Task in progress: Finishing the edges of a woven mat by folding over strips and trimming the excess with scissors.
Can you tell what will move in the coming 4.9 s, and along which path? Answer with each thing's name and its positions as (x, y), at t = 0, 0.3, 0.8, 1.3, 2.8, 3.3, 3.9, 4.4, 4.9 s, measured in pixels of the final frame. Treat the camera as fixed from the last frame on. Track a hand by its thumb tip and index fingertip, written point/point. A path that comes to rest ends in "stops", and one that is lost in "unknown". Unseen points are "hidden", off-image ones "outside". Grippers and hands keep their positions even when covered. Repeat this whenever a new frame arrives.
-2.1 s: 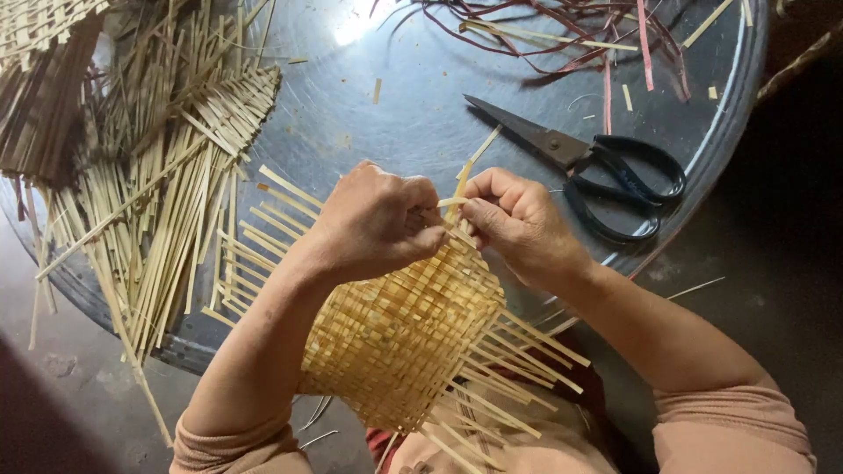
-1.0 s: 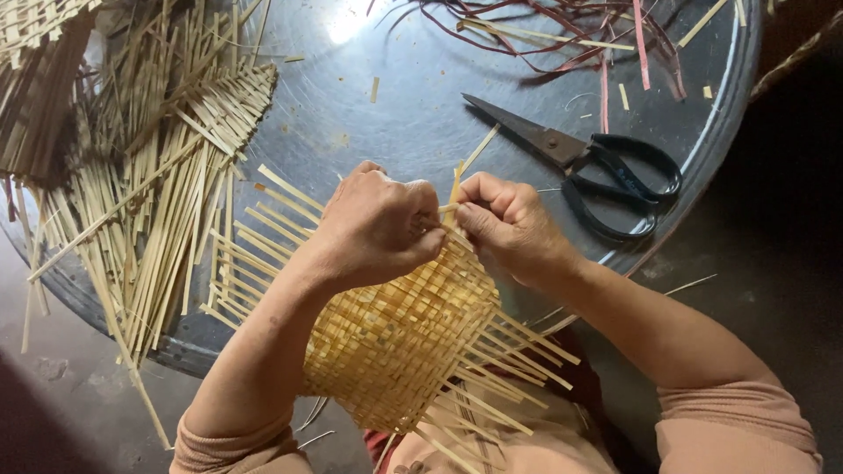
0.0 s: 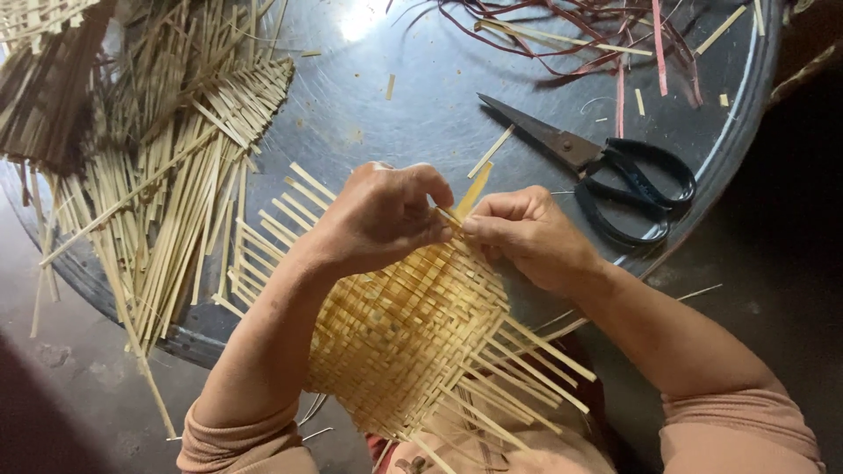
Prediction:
woven bamboo mat: (402, 329) (404, 326) (402, 324) (398, 332) (437, 349) (429, 333) (436, 308) (417, 309) (417, 307)
left hand: (444, 232)/(449, 209) (452, 230)/(449, 213) (444, 200)/(440, 214) (439, 221)/(431, 232) (460, 220)/(463, 238) (470, 210)/(484, 218) (487, 420)/(510, 345) (459, 374)/(454, 348) (458, 362)/(463, 339)
right hand: (459, 223)/(465, 238) (468, 226)/(478, 248) (469, 229)/(470, 240) (465, 240)/(464, 250) (482, 186)/(479, 178) (504, 186)/(502, 180) (531, 201)/(529, 204) (512, 244)/(493, 231) (501, 236)/(506, 240)

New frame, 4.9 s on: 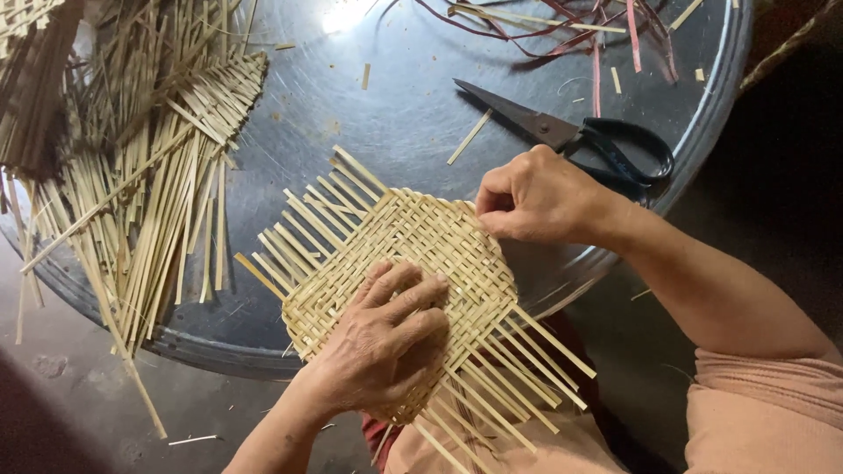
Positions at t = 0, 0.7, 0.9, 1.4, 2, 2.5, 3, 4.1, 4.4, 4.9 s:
left hand: (442, 349)/(446, 326) (459, 349)/(457, 275) (470, 345)/(460, 271) (470, 343)/(461, 269) (467, 342)/(461, 273) (467, 344)/(458, 273) (470, 342)/(463, 275) (469, 343)/(466, 272) (468, 341)/(463, 275) (465, 342)/(458, 274)
right hand: (482, 221)/(488, 225) (490, 208)/(495, 216) (490, 212)/(496, 222) (475, 214)/(478, 218) (475, 215)/(483, 214) (479, 209)/(481, 209) (483, 213)/(483, 210) (478, 207)/(492, 211) (477, 219)/(477, 217) (490, 209)/(500, 211)

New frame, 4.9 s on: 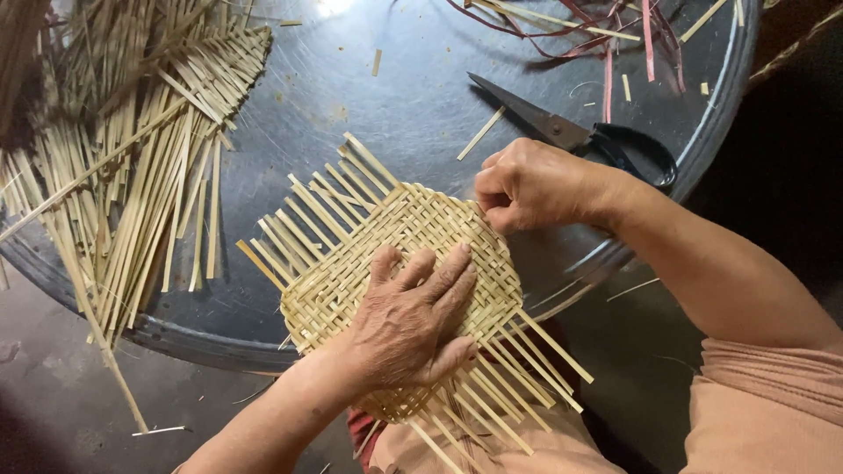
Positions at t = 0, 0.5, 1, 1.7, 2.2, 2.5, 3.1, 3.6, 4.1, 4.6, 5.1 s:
left hand: (475, 341)/(470, 272) (476, 340)/(471, 271) (475, 342)/(471, 271) (474, 341)/(468, 270) (475, 336)/(472, 265) (476, 335)/(472, 267) (477, 337)/(471, 270) (470, 310)/(472, 272) (467, 305)/(475, 265) (471, 310)/(476, 263) (464, 300)/(482, 214)
right hand: (499, 207)/(510, 210) (480, 206)/(485, 206) (478, 204)/(491, 206) (500, 202)/(484, 209) (487, 216)/(492, 211) (492, 199)/(502, 207) (482, 213)/(495, 208) (503, 216)/(500, 216) (490, 204)/(495, 210) (502, 192)/(487, 192) (498, 204)/(487, 210)

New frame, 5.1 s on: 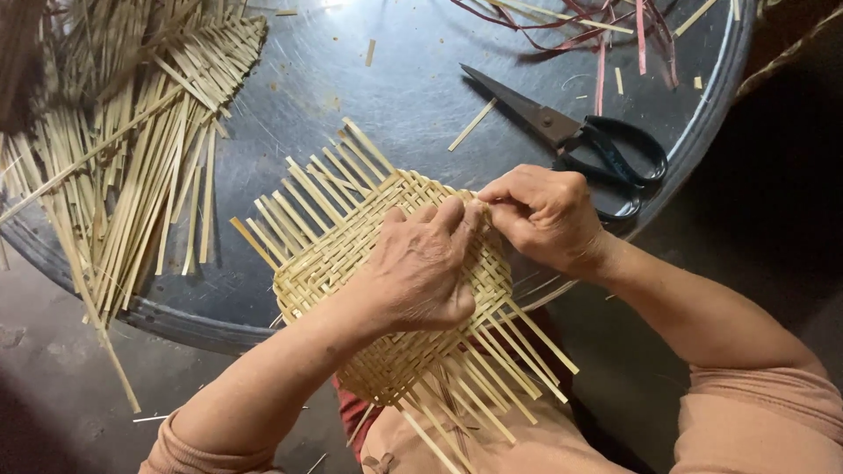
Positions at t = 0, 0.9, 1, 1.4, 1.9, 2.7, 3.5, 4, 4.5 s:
left hand: (456, 292)/(475, 208) (425, 216)/(441, 180) (442, 208)/(451, 174) (455, 214)/(463, 191) (461, 223)/(476, 200) (452, 233)/(468, 203) (455, 221)/(467, 204) (454, 248)/(451, 217) (456, 251)/(460, 210)
right hand: (492, 197)/(480, 203) (484, 213)/(469, 217) (486, 216)/(479, 217) (498, 202)/(492, 207) (501, 202)/(494, 210) (495, 197)/(484, 210) (497, 205)/(491, 204) (496, 202)/(493, 202) (504, 193)/(498, 186)

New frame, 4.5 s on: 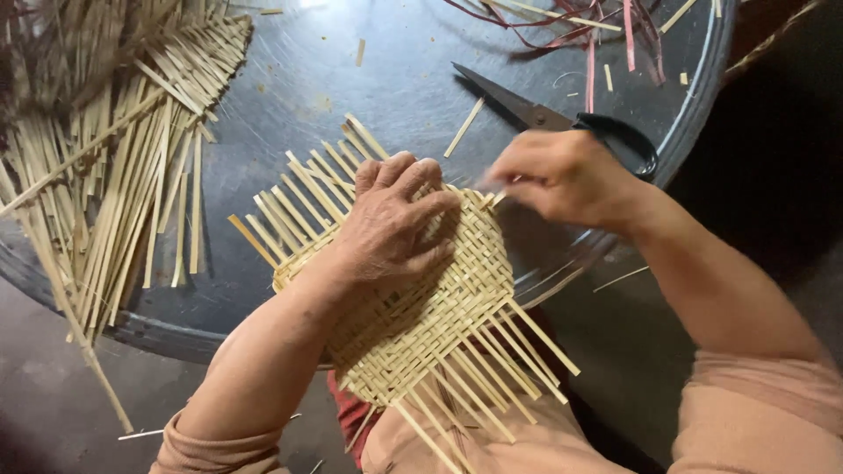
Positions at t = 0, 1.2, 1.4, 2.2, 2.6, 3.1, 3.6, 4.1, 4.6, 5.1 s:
woven bamboo mat: (395, 282) (392, 283) (392, 282) (390, 302) stops
left hand: (452, 249)/(455, 208) (438, 236)/(454, 191) (435, 231)/(453, 186) (453, 254)/(451, 212) (458, 254)/(453, 213) (453, 257)/(453, 211) (452, 255)/(453, 210) (449, 256)/(453, 211) (452, 255)/(455, 212) (452, 256)/(470, 206)
right hand: (497, 190)/(491, 184) (525, 201)/(511, 196) (507, 193)/(496, 192) (495, 249)/(488, 246) (492, 233)/(480, 237) (489, 226)/(482, 230) (481, 227)/(477, 223) (493, 232)/(485, 228) (486, 223)/(488, 226) (526, 217)/(513, 202)

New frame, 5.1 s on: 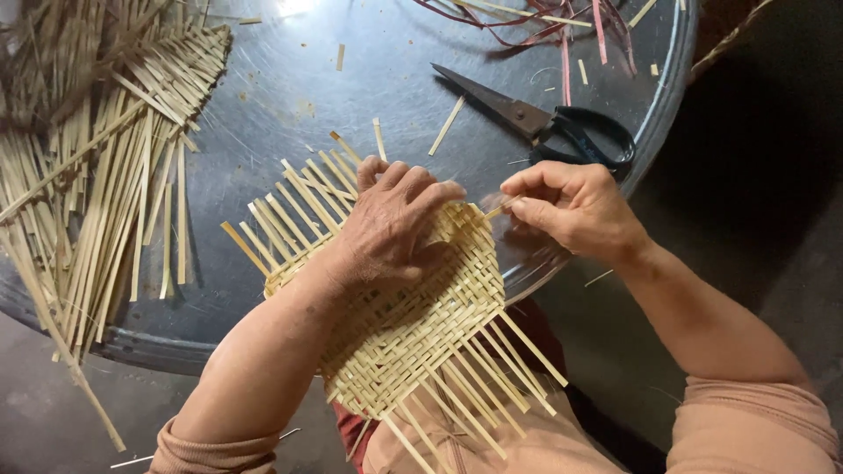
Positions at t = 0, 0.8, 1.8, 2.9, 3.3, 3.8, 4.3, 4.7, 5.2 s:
woven bamboo mat: (386, 295) (387, 294) (384, 292) (386, 282) (385, 282) (391, 288) (396, 287) (392, 275) (389, 272)
left hand: (445, 248)/(459, 197) (422, 235)/(449, 192) (438, 240)/(446, 214) (467, 215)/(460, 213) (469, 218)/(467, 217) (463, 216)/(458, 228) (466, 213)/(456, 233) (388, 163)/(388, 186) (443, 202)/(437, 198)
right hand: (515, 205)/(501, 191) (480, 225)/(477, 223) (483, 210)/(491, 217) (474, 200)/(472, 207) (475, 208)/(471, 214) (467, 215)/(478, 221) (472, 202)/(473, 216) (475, 202)/(474, 199) (476, 192)/(471, 195)

